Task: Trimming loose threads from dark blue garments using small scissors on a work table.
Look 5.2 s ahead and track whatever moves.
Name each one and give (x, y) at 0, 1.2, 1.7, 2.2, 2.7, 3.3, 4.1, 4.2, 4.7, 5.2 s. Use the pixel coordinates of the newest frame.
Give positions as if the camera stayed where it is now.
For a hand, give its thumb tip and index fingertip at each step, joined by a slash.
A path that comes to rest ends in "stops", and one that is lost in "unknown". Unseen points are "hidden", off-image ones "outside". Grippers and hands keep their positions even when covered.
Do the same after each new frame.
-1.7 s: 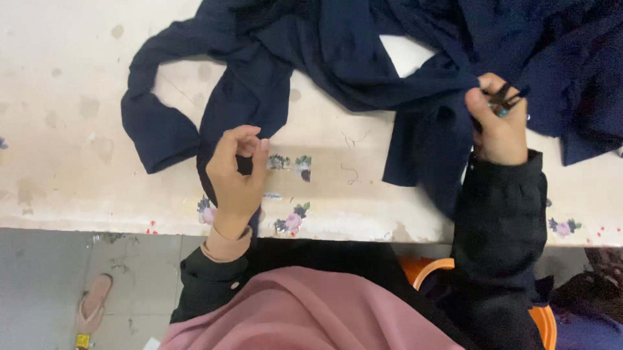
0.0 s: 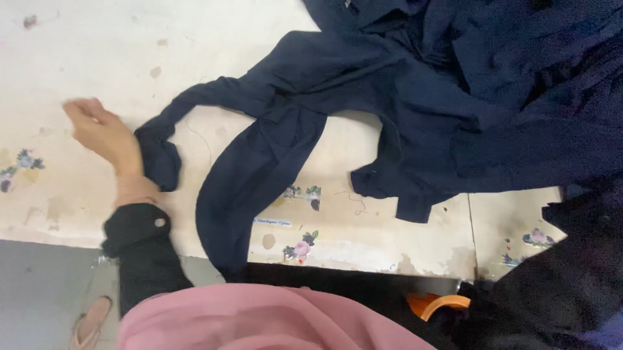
dark blue shirt: (326, 83) (383, 39) (283, 65) (284, 66) (272, 69) (266, 62) (274, 68) (277, 65) (271, 63) (268, 68)
small teal-handled thread snips: hidden outside (405, 121) (417, 112) (431, 102) (391, 116) (443, 112) (434, 91) (409, 103) (411, 112)
left hand: (104, 103)/(103, 95) outside (381, 214)/(374, 131) (342, 96)/(333, 60) (351, 106)/(332, 69) (329, 98)/(313, 70) (319, 118)/(311, 101) (311, 106)/(309, 97) (329, 93)/(306, 62) (345, 119)/(324, 94)
right hand: (586, 113)/(588, 109) outside (380, 125)/(366, 97) (409, 96)/(393, 122) (379, 98)/(404, 56) (345, 102)/(366, 69) (427, 137)/(421, 107) (409, 124)/(417, 49) (385, 110)/(404, 67) (389, 115)/(404, 100)

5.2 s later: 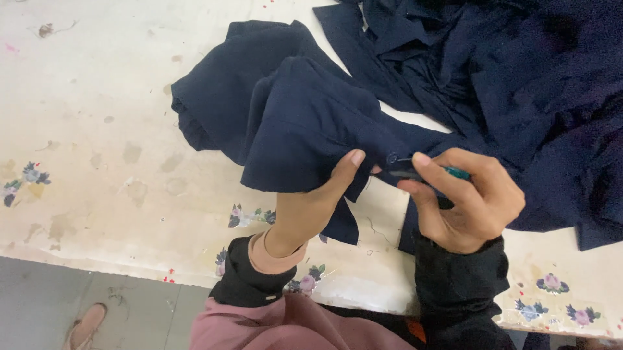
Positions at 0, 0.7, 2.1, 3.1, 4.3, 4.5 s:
dark blue shirt: (282, 112) (288, 115) (296, 110) (304, 114) (305, 120) (304, 120)
small teal-handled thread snips: (428, 171) (443, 163) (486, 206) (538, 225) (440, 155) (437, 152)
left hand: (358, 166)/(339, 141) (348, 178)/(367, 168) (357, 190)/(375, 173) (371, 184)/(376, 171) (353, 187)/(365, 174) (352, 190)/(365, 175)
right hand: (404, 170)/(422, 159) (425, 162)/(444, 154) (494, 228)/(454, 210) (473, 185)/(473, 203) (428, 156)/(440, 148) (445, 156)/(451, 153)

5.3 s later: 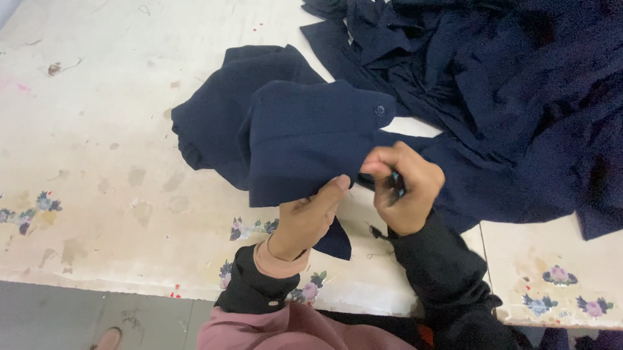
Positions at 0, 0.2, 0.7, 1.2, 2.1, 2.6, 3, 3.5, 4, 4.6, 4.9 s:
dark blue shirt: (282, 131) (280, 128) (286, 126) (286, 128) (288, 130) (287, 132) (281, 130) (270, 128) (276, 130) (300, 135) (306, 135)
small teal-handled thread snips: (394, 185) (410, 224) (448, 325) (422, 196) (438, 150) (425, 156) (403, 198) (351, 166) (405, 160) (451, 163) (481, 171)
left hand: (338, 191)/(344, 183) (331, 188)/(335, 182) (336, 189)/(316, 183) (339, 193)/(341, 192) (340, 191)/(333, 206) (329, 183)/(323, 188) (289, 199)/(281, 200) (311, 183)/(295, 178) (320, 174)/(295, 162) (335, 167)/(335, 157) (352, 185)/(357, 175)
right hand: (372, 154)/(363, 167) (462, 208)/(456, 223) (528, 252)/(518, 268) (389, 175)/(394, 155) (437, 169)/(446, 118) (408, 160)/(424, 143) (373, 179)/(358, 183) (339, 169)/(353, 147) (381, 155)/(416, 110) (418, 136)/(439, 98) (438, 150)/(451, 128)

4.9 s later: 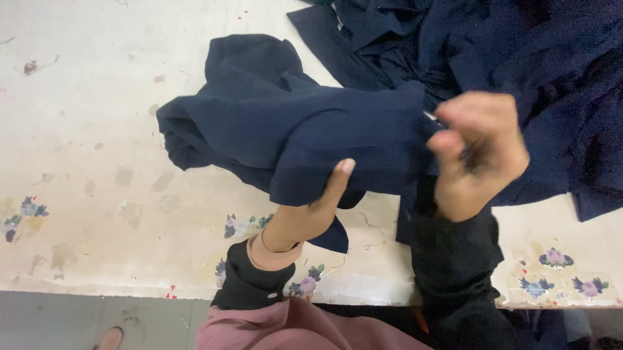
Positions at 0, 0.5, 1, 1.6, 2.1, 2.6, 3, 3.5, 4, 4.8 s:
dark blue shirt: (292, 126) (293, 128) (285, 131) (289, 133) (290, 123) (307, 122) (296, 130) (301, 137) (266, 134) (281, 133)
small teal-handled thread snips: (472, 156) (461, 157) (401, 154) (488, 189) (452, 125) (464, 115) (453, 127) (459, 133) (458, 137) (456, 138)
left hand: (342, 176)/(347, 165) (345, 196)/(357, 180) (348, 196)/(358, 182) (348, 195)/(364, 177) (285, 128)/(269, 98) (354, 173)/(337, 131) (331, 145)/(321, 133) (318, 190)/(300, 164) (380, 208)/(378, 172) (369, 219)/(356, 117)
right hand: (427, 136)/(440, 112) (441, 158)/(443, 143) (384, 156)/(393, 138) (438, 172)/(414, 169) (418, 97)/(417, 75) (438, 81)/(426, 114) (428, 92)/(413, 112) (432, 98)/(425, 99) (428, 107)/(422, 122) (415, 124)/(424, 124)

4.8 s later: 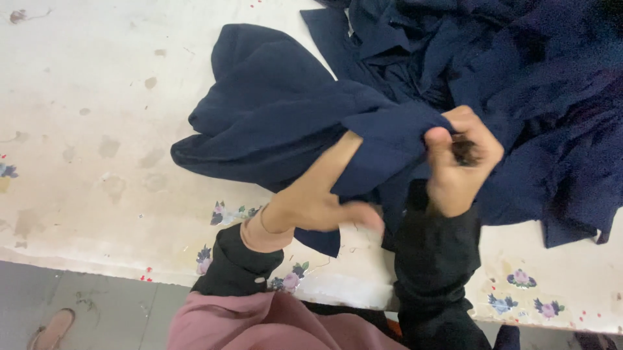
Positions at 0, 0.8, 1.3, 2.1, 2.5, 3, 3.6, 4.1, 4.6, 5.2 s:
dark blue shirt: (297, 122) (311, 119) (313, 117) (294, 114) (292, 115) (292, 117) (288, 119) (300, 119) stops
small teal-handled thread snips: (464, 151) (446, 194) (442, 165) (405, 163) (400, 165) (431, 195) (434, 176) (419, 176) (445, 221) (394, 169)
left hand: (379, 216)/(376, 117) (388, 190)/(407, 142) (376, 207)/(400, 152) (376, 210)/(392, 135) (374, 216)/(390, 137) (366, 214)/(386, 135) (381, 179)/(382, 138) (368, 174)/(374, 159) (355, 167)/(367, 159) (356, 172)/(367, 175)
right hand: (429, 132)/(434, 134) (408, 165)/(397, 165) (427, 186)/(444, 134) (395, 168)/(404, 144) (391, 171)/(407, 151) (389, 209)/(429, 166) (388, 155)/(410, 144) (402, 191)/(421, 156) (414, 219)/(404, 202) (389, 166)/(399, 161)

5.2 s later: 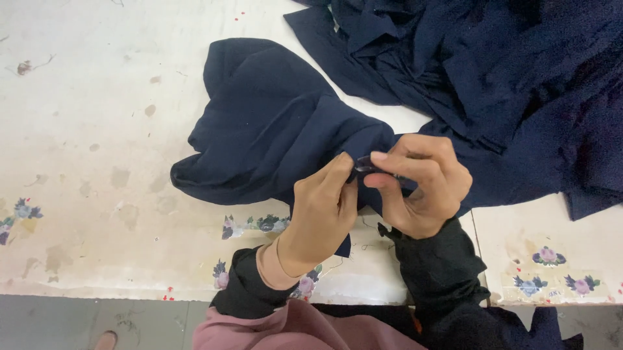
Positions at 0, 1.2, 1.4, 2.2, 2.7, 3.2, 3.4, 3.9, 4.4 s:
dark blue shirt: (282, 128) (286, 131) (279, 130) (286, 124) (291, 123) (302, 117) (309, 140) (283, 129) (319, 141)
small teal-handled thread snips: (375, 166) (453, 121) (471, 140) (448, 165) (393, 147) (425, 149) (447, 127) (412, 154) (493, 118)
left hand: (343, 173)/(353, 175) (364, 180)/(365, 181) (357, 165)/(351, 174) (335, 154)/(330, 166) (342, 163)/(333, 171) (312, 145)/(299, 147) (203, 112)/(217, 127) (351, 147)/(338, 131) (296, 151)/(249, 96)
right hand: (370, 164)/(378, 158) (421, 111)/(422, 118) (431, 99)/(440, 91) (464, 194)/(419, 160) (387, 148)/(392, 131) (371, 152)/(419, 101) (406, 121)/(416, 126) (368, 181)/(375, 139) (466, 106)/(449, 99)

